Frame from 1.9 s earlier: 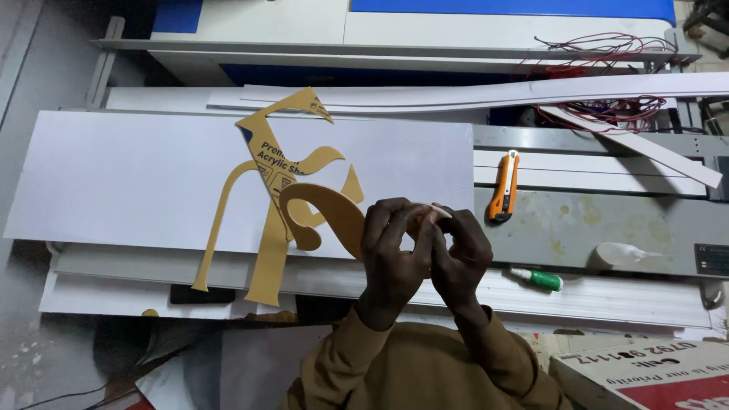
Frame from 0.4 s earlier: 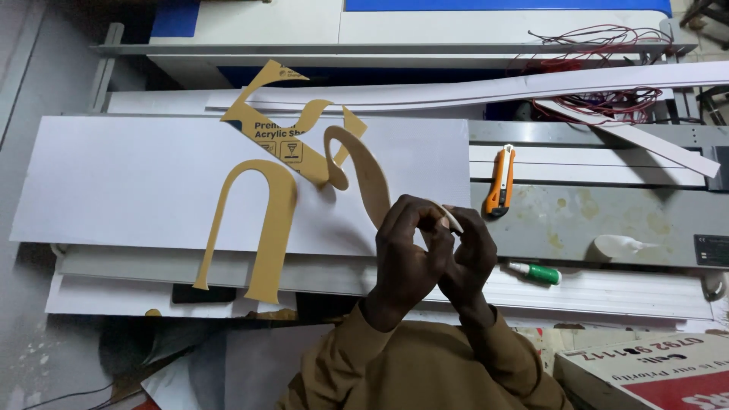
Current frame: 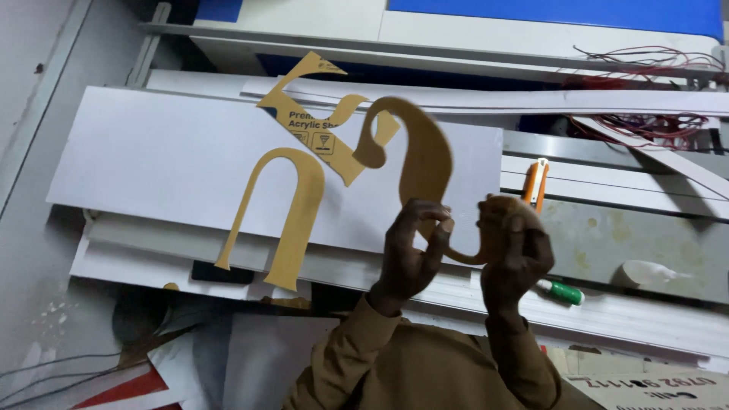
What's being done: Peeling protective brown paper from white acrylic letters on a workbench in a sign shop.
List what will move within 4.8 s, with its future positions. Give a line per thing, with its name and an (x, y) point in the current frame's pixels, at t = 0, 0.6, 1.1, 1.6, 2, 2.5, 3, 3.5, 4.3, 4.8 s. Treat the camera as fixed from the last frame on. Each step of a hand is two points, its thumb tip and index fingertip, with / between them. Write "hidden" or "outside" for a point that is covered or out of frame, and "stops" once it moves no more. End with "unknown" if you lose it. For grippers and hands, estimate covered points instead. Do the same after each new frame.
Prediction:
S-shaped acrylic letter: (425, 169) (423, 155) (441, 159) (450, 152) (445, 157) (413, 141) (419, 136) (465, 116) (326, 193) (343, 174)
U-shaped acrylic letter: (298, 222) (300, 225) (333, 169) (339, 170) (290, 166) (298, 177) (301, 122) (290, 115) stops
E-shaped acrylic letter with printed paper: (312, 130) (312, 130) (312, 130) (312, 118) (292, 118) (311, 136) (323, 81) stops
left hand: (445, 219)/(446, 220) (313, 240)/(291, 207) (336, 182)/(339, 149) (354, 178)/(354, 159) (306, 182)/(307, 162) (310, 105)/(274, 63) (311, 28)/outside (306, 181)/(307, 174) (389, 185)/(397, 178) (384, 196)/(392, 198)
right hand: (506, 208)/(494, 216) (507, 185)/(499, 176) (513, 200)/(510, 185) (515, 201)/(508, 192) (510, 211)/(505, 200) (479, 186)/(471, 184) (479, 180)/(475, 170) (509, 177)/(511, 166) (397, 197)/(397, 211) (419, 182)/(410, 181)

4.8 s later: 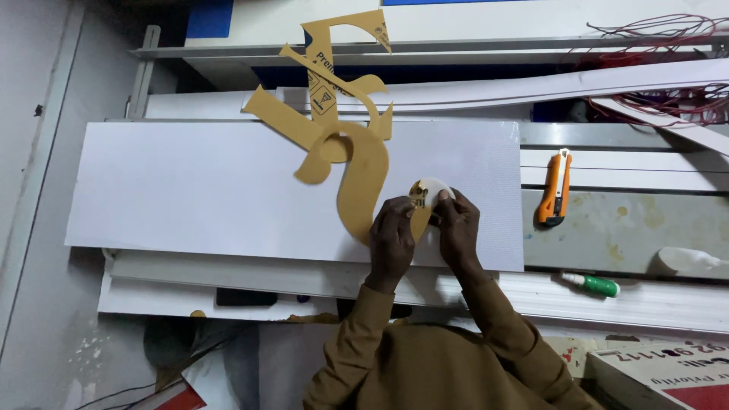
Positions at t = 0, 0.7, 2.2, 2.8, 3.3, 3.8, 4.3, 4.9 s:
S-shaped acrylic letter: (361, 188) (339, 179) (515, 167) (445, 171) (439, 190) (424, 190) stops
left hand: (408, 208)/(416, 209) (393, 214)/(397, 221) (331, 299)/(319, 307) (433, 263)/(444, 255) (427, 260)/(430, 262) (437, 254)/(452, 251) (443, 259)/(444, 260) (429, 235)/(430, 233)
right hand: (441, 188)/(430, 185) (414, 228)/(407, 212) (565, 223)/(541, 225) (501, 215)/(483, 217) (497, 217)/(483, 218) (482, 207)/(470, 209) (485, 202)/(476, 200) (452, 262)/(443, 265)

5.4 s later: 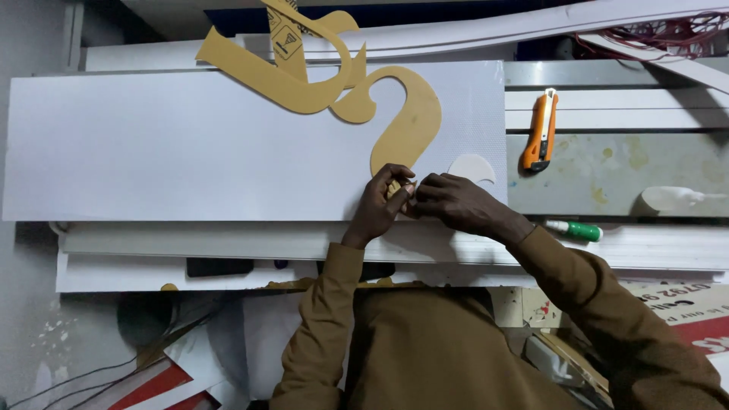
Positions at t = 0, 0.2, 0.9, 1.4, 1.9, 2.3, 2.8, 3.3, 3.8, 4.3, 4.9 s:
S-shaped acrylic letter: (407, 137) (406, 134) (405, 136) (404, 135) (404, 133) (406, 135) (406, 131) (407, 130) (413, 129) (392, 166) (386, 159)
left hand: (411, 187)/(415, 175) (410, 186)/(413, 174) (413, 183)/(415, 176) (411, 183)/(414, 176) (409, 180)/(411, 174) (408, 179)/(411, 174) (410, 180)/(413, 174) (398, 175)/(403, 168) (420, 213)/(403, 197) (422, 218)/(413, 220) (426, 191)/(417, 205)
right hand: (424, 204)/(417, 214) (427, 205)/(418, 215) (419, 212)/(416, 213) (417, 214)/(417, 214) (415, 215)/(419, 212) (423, 223)/(420, 223) (416, 215)/(419, 203) (415, 210)/(416, 210) (424, 192)/(421, 187) (433, 178)/(423, 167) (465, 173)/(476, 151)

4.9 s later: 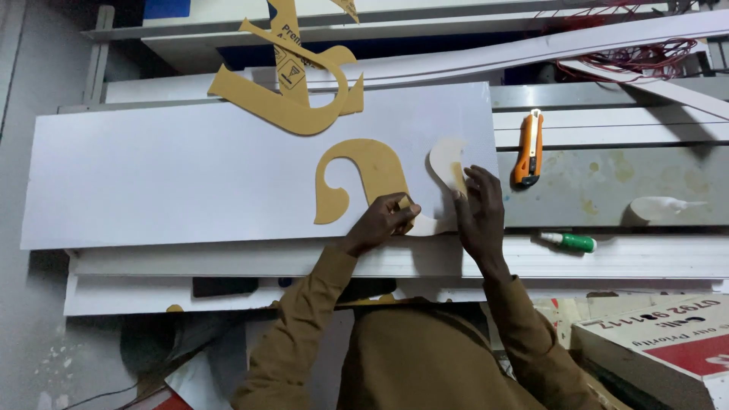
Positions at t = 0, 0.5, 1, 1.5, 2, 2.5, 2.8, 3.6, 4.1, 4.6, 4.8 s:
crumpled brown paper scrap: (404, 205) (405, 215) (411, 222) (410, 218) (394, 212) (390, 209) (387, 210) hidden hidden hidden hidden
left hand: (421, 207)/(414, 221) (431, 212)/(423, 224) (416, 200)/(421, 220) (416, 196)/(421, 216) (400, 182)/(410, 197) (392, 182)/(402, 191) (390, 179)/(401, 188) (414, 187)/(417, 174) (413, 190)/(435, 179) (399, 187)/(410, 182) (379, 203)/(388, 193)
right hand: (457, 189)/(467, 168) (470, 195)/(467, 175) (473, 193)/(469, 174) (469, 188)/(464, 168) (469, 178)/(462, 162) (469, 178)/(461, 165) (467, 180)/(461, 166) (413, 228)/(406, 198) (422, 225)/(412, 215) (474, 205)/(472, 195) (547, 196)/(538, 173)

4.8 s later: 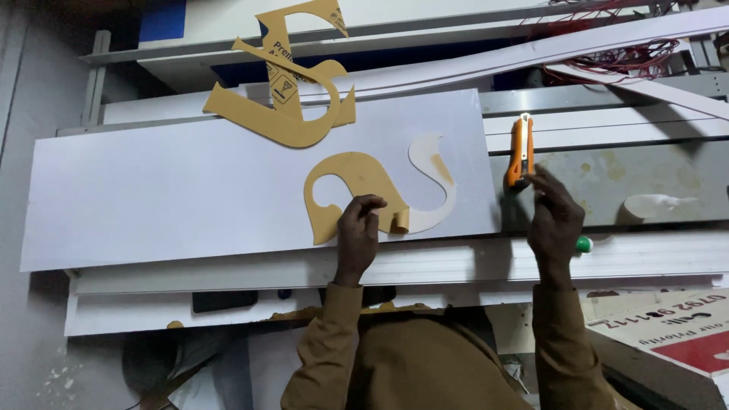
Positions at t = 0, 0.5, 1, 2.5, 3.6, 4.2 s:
S-shaped acrylic letter: (369, 182) (371, 180) (373, 180) (374, 186) (378, 203) (385, 204)
left hand: (374, 211)/(382, 201) (380, 217)/(386, 210) (382, 213)/(388, 210) (427, 226)/(434, 218) (414, 256)/(429, 248) (420, 204)/(419, 187)
right hand: (539, 198)/(528, 175) (401, 269)/(380, 255) (401, 267)/(390, 233) (457, 237)/(436, 210) (441, 247)/(429, 228) (454, 165)/(450, 150)

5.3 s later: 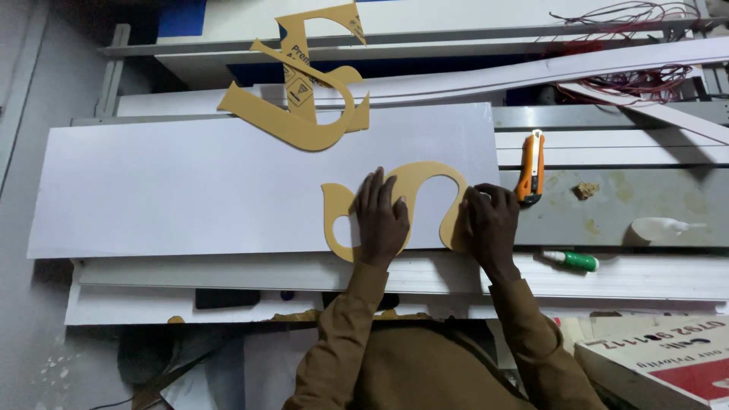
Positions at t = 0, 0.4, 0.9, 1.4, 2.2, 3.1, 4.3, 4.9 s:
S-shaped acrylic letter: (393, 211) (392, 207) (393, 208) (391, 210) (468, 153) (445, 145) (392, 139) (406, 143)
left hand: (401, 197)/(394, 177) (406, 199)/(401, 180) (398, 195)/(395, 175) (407, 253)/(382, 206) (391, 199)/(401, 172) (395, 193)/(395, 180) (362, 178)/(362, 159) (387, 184)/(387, 160)
right hand: (468, 202)/(467, 194) (459, 202)/(463, 195) (446, 213)/(461, 185) (452, 205)/(467, 172) (524, 191)/(518, 170) (479, 179)/(485, 155) (426, 219)/(422, 207) (446, 215)/(437, 200)

